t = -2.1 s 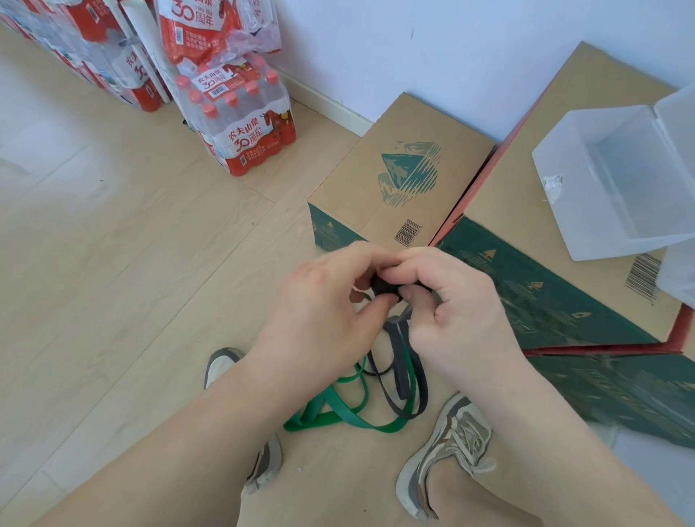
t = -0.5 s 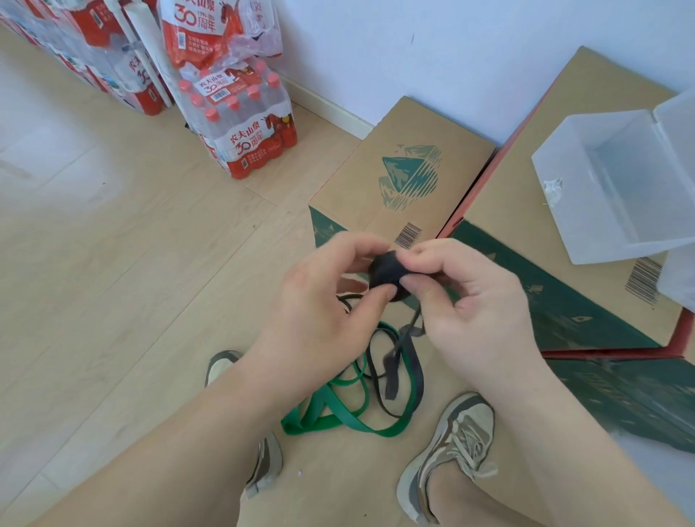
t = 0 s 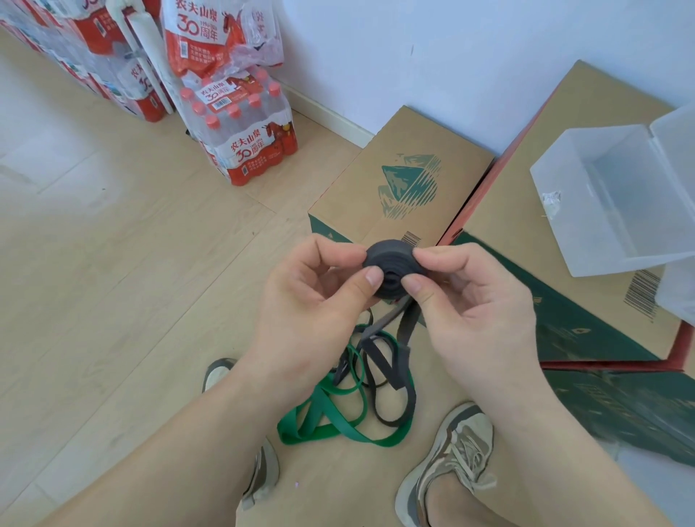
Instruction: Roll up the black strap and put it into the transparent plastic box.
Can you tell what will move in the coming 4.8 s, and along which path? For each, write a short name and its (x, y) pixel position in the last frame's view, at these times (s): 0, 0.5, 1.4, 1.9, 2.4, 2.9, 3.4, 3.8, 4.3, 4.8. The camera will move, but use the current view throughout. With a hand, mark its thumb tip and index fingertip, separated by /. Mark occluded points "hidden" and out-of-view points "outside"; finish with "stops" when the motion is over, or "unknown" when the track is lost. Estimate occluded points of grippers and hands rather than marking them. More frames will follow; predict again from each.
wide black strap: (392, 269) (393, 277) (391, 273) (390, 296) (389, 273) (392, 294) (390, 295) (388, 288) (388, 286) (389, 270)
left hand: (372, 275)/(361, 264) (375, 284)/(377, 257) (381, 278)/(381, 250) (379, 305)/(393, 263) (370, 278)/(369, 252) (367, 297)/(389, 264) (378, 294)/(371, 266) (375, 287)/(362, 260) (368, 295)/(365, 254) (364, 277)/(366, 244)
right hand: (408, 282)/(417, 266) (412, 282)/(418, 259) (409, 285)/(415, 262) (416, 293)/(398, 292) (402, 288)/(407, 247) (410, 296)/(403, 270) (419, 291)/(386, 268) (404, 283)/(405, 260) (425, 290)/(399, 262) (421, 274)/(412, 241)

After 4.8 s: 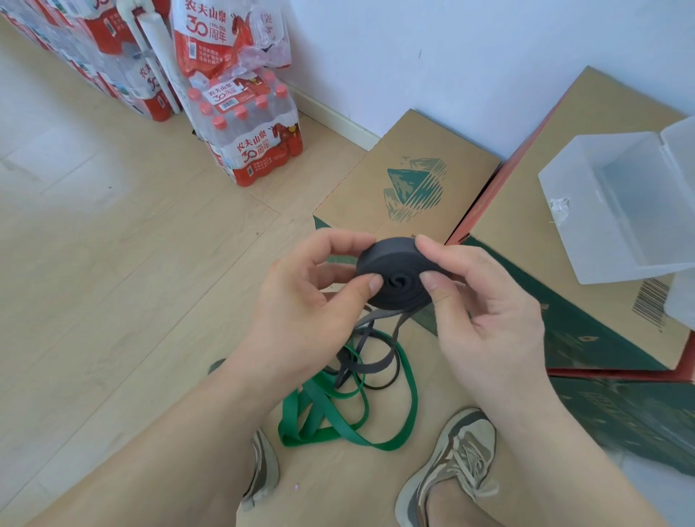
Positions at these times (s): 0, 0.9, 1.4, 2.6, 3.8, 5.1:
wide black strap: (396, 275) (399, 298) (431, 421) (446, 310) (425, 322) (418, 319)
left hand: (371, 281)/(374, 248) (379, 297)/(382, 271) (411, 400)/(408, 376) (416, 296)/(445, 270) (405, 314)/(433, 268) (406, 293)/(420, 271)
right hand: (428, 279)/(420, 246) (439, 297)/(408, 272) (466, 387)/(426, 374) (485, 306)/(484, 264) (441, 313)/(434, 288) (451, 298)/(449, 275)

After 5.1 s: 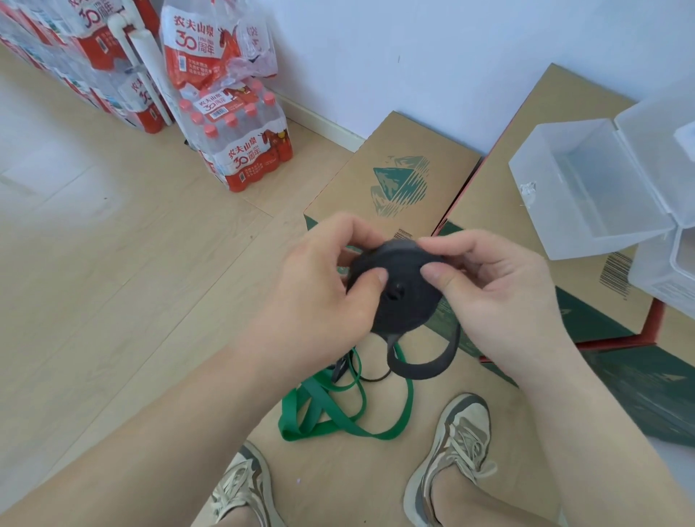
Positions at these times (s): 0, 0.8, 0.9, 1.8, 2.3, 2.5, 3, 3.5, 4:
wide black strap: (396, 290) (395, 307) (391, 297) (394, 301) (403, 320) (405, 301) (420, 299) (418, 316) (409, 319)
left hand: (384, 267)/(394, 244) (388, 285)/(399, 258) (380, 274)/(399, 250) (390, 268)/(393, 247) (399, 287)/(412, 265) (395, 272)/(406, 244) (405, 261)/(397, 253) (401, 282)/(405, 259) (399, 278)/(415, 263)
right hand: (426, 271)/(422, 249) (413, 282)/(401, 262) (413, 279)/(415, 256) (422, 275)/(432, 255) (418, 279)/(413, 264) (452, 251)/(444, 245) (442, 267)/(444, 241) (428, 281)/(421, 262) (419, 285)/(430, 254)

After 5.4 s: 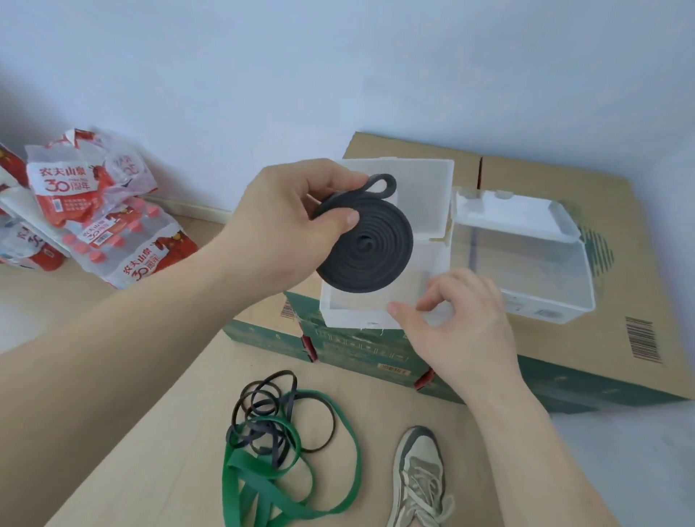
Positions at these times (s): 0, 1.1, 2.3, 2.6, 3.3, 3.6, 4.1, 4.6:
wide black strap: (365, 241) (392, 289) (387, 295) (383, 292) (383, 283) (387, 293) (385, 270) (385, 257)
transparent plastic box with labeled lid: (402, 277) (389, 249) (394, 256) (392, 255) (390, 255) (391, 254) (388, 237) (407, 238)
left hand: (352, 210)/(371, 182) (374, 286)/(380, 254) (369, 296)/(376, 273) (375, 309)/(376, 272) (377, 303)/(378, 301) (366, 315)/(368, 289) (375, 290)/(360, 274) (245, 404)/(250, 364)
right hand: (392, 307)/(426, 319) (388, 312)/(411, 255) (403, 279)/(398, 272) (382, 293)/(398, 263) (399, 284)/(395, 270) (395, 298)/(400, 277) (391, 302)/(394, 261) (266, 387)/(267, 366)

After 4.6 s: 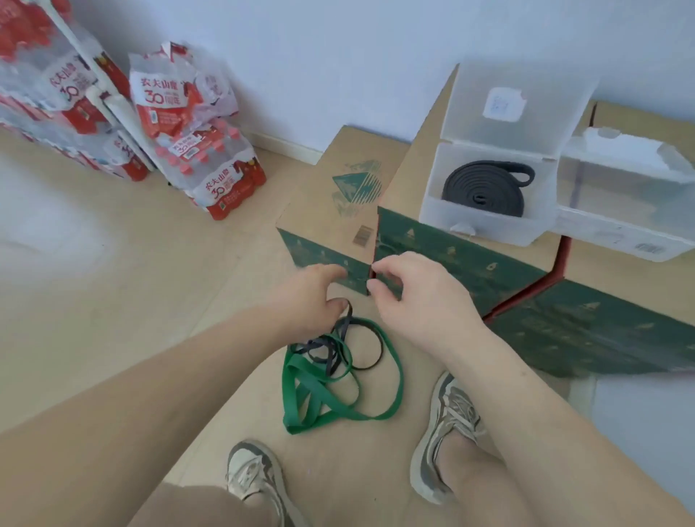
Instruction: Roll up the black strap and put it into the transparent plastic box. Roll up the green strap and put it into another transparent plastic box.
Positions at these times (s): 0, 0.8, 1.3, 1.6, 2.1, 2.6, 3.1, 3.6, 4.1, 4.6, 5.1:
green strap: (324, 389) (324, 389) (316, 387) (309, 362) (246, 300) (343, 263) (336, 234) (330, 278) (340, 284) (360, 281) (332, 263)
thin black band: (335, 346) (335, 346) (335, 346) (335, 346) (329, 366) (341, 373) (347, 378) (342, 383) (346, 381) (356, 388) (351, 388)
left hand: (344, 298)/(345, 269) (296, 374)/(299, 357) (293, 385)/(298, 371) (303, 358)/(308, 345) (272, 243)/(249, 237) (310, 229)/(344, 243) (318, 269)/(329, 262) (312, 259)/(318, 277) (306, 267)/(318, 250) (340, 305)/(343, 284) (342, 297)/(322, 276)
right hand: (373, 281)/(370, 267) (324, 331)/(322, 328) (324, 344)/(325, 340) (323, 365)/(321, 331) (253, 331)/(237, 254) (355, 262)/(333, 247) (342, 229)/(334, 225) (354, 283)/(314, 243) (327, 307)/(329, 272) (348, 302)/(362, 272) (355, 240)/(371, 277)

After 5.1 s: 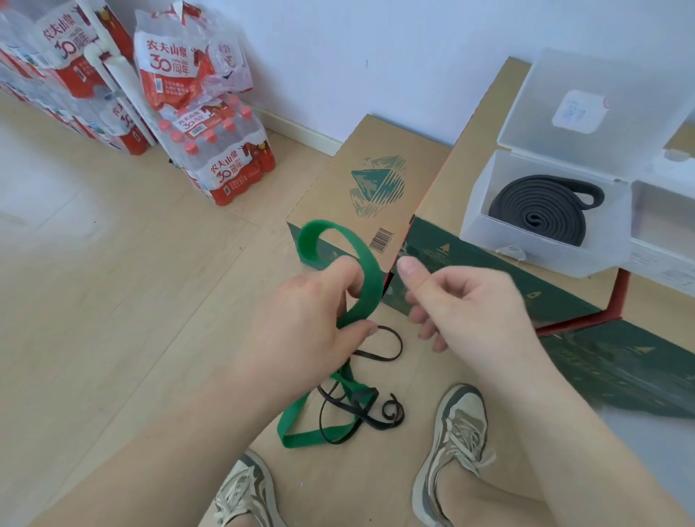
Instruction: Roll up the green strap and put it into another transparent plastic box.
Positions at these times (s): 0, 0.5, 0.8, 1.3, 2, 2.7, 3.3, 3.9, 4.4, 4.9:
green strap: (367, 280) (423, 247) (425, 243) (362, 312) (387, 273) (380, 287) (373, 277) (370, 281) (366, 275) (389, 285)
thin black band: (361, 404) (361, 405) (358, 397) (359, 404) (356, 402) (340, 397) (342, 400) (347, 410) (342, 387) (343, 399)
left hand: (379, 324)/(359, 299) (371, 321)/(367, 273) (379, 304)/(361, 258) (369, 322)/(379, 276) (362, 316)/(358, 290) (392, 319)/(368, 245) (361, 303)/(354, 250) (362, 361)/(373, 312) (378, 301)/(360, 244) (377, 301)/(380, 282)
right hand: (405, 261)/(416, 304) (409, 258)/(377, 266) (428, 243)/(389, 245) (382, 328)/(367, 260) (445, 271)/(438, 253) (387, 301)/(386, 264) (388, 322)/(415, 282) (392, 288)/(398, 263) (392, 315)/(415, 264) (384, 304)/(380, 278)

